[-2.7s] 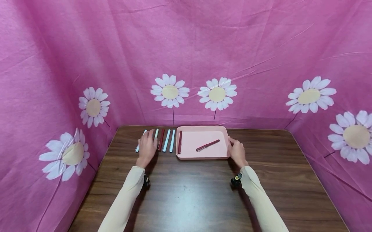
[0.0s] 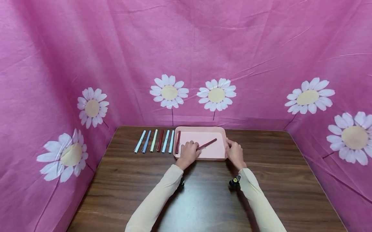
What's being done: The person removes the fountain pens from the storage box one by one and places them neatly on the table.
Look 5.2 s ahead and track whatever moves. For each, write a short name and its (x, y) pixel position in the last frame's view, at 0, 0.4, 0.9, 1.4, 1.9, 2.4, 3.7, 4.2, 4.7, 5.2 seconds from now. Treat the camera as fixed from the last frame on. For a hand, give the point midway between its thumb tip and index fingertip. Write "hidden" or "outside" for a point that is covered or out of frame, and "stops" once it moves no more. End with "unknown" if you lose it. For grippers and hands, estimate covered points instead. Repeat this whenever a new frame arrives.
dark red fountain pen: (206, 144) (207, 150) (210, 154) (209, 155) (204, 151) (197, 148) (157, 131) (141, 134) (134, 141) (133, 142)
left hand: (203, 151) (200, 150) (206, 154) (206, 156) (200, 151) (193, 147) (157, 138) (140, 142) (133, 148) (132, 149)

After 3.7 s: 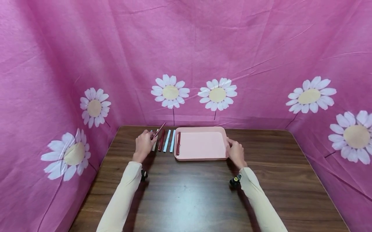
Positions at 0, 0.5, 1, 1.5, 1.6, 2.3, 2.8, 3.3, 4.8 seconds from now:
dark red fountain pen: (158, 131) (142, 133) (135, 140) (134, 141) stops
left hand: (158, 137) (141, 142) (134, 148) (134, 148) (134, 148) (134, 137) (156, 133) (168, 135) (185, 148)

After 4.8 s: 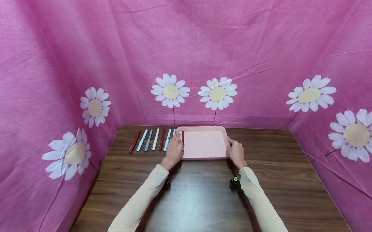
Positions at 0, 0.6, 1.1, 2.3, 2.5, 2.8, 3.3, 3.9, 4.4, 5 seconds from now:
dark red fountain pen: (183, 141) (190, 143) (194, 148) (194, 151) (195, 152) (195, 150) (192, 141) (180, 135) (162, 135) (145, 136)
left hand: (185, 148) (188, 148) (189, 150) (191, 155) (191, 155) (190, 152) (188, 146) (177, 140) (160, 140) (144, 142)

